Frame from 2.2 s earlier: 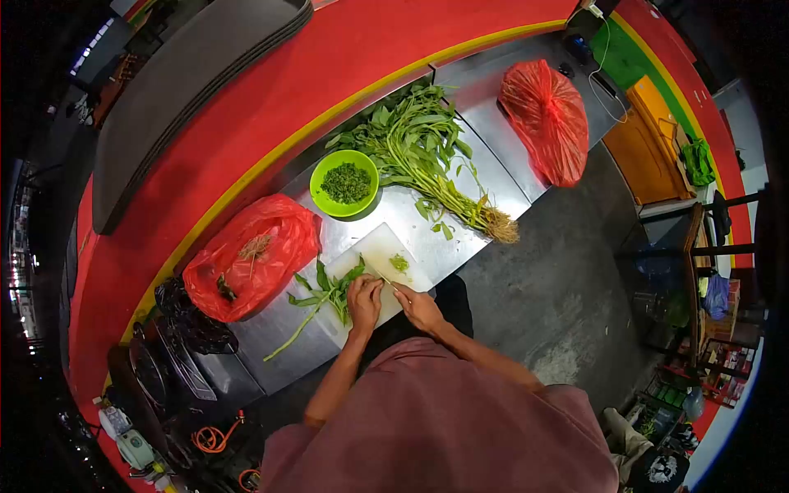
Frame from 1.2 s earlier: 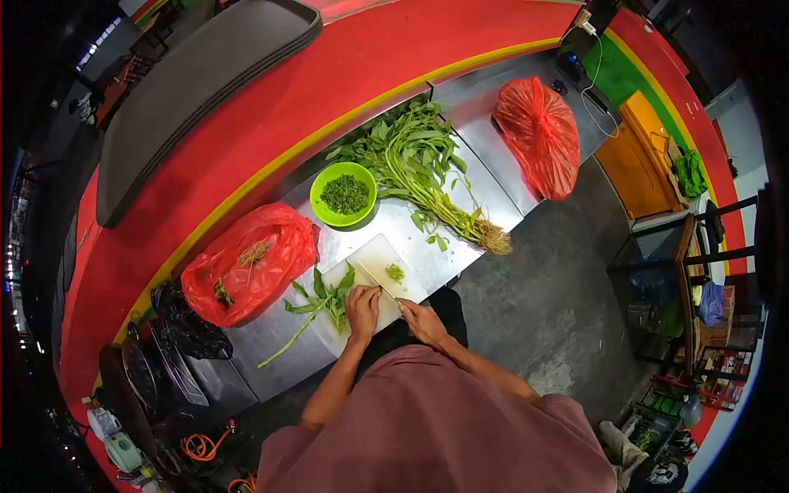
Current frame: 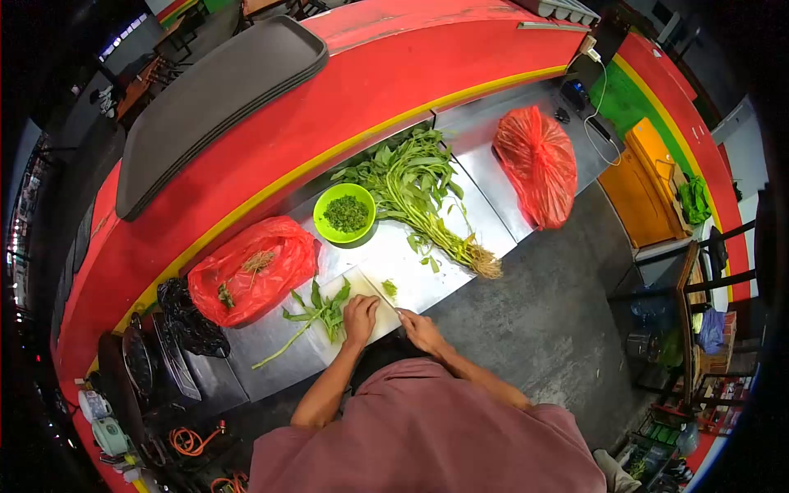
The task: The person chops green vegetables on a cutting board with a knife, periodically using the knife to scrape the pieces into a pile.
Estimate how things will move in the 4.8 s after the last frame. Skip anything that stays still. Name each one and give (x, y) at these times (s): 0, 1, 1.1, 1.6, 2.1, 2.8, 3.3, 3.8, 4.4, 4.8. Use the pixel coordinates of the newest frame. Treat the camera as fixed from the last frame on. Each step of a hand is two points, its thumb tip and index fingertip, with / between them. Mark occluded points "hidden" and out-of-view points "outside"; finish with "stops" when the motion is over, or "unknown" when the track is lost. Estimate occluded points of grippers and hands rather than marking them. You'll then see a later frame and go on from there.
right hand: (402, 313)/(400, 306) (398, 316)/(395, 305) (395, 312)/(392, 304) (393, 312)/(389, 301) (391, 313)/(388, 301) (388, 309)/(386, 299) stops

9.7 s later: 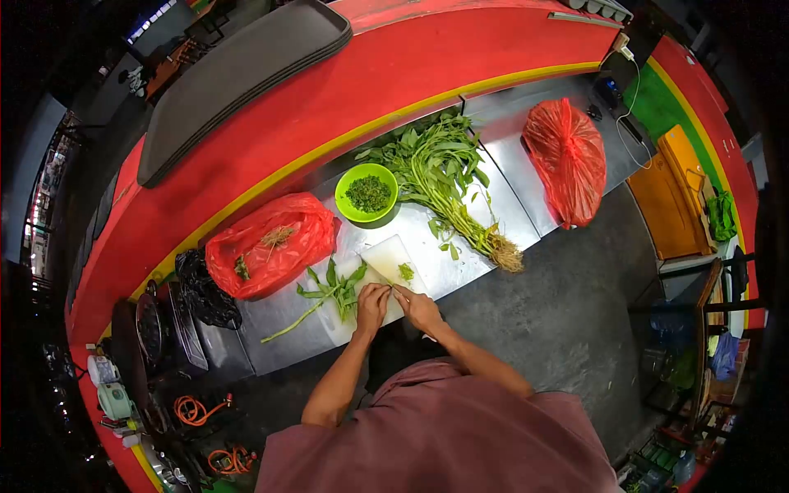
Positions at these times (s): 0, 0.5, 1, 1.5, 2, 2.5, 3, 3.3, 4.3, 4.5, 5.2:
kitchen knife: (383, 277) (395, 270) (401, 266) (396, 261) (396, 265) (395, 270) (389, 268) (392, 267) (396, 285) stops
right hand: (396, 293)/(396, 283) (412, 290)/(409, 278) (413, 293)/(410, 270) (407, 292)/(407, 270) (408, 292)/(406, 274) (410, 297)/(404, 273) (413, 298)/(403, 272) (413, 294)/(405, 271) (408, 306)/(408, 289) stops

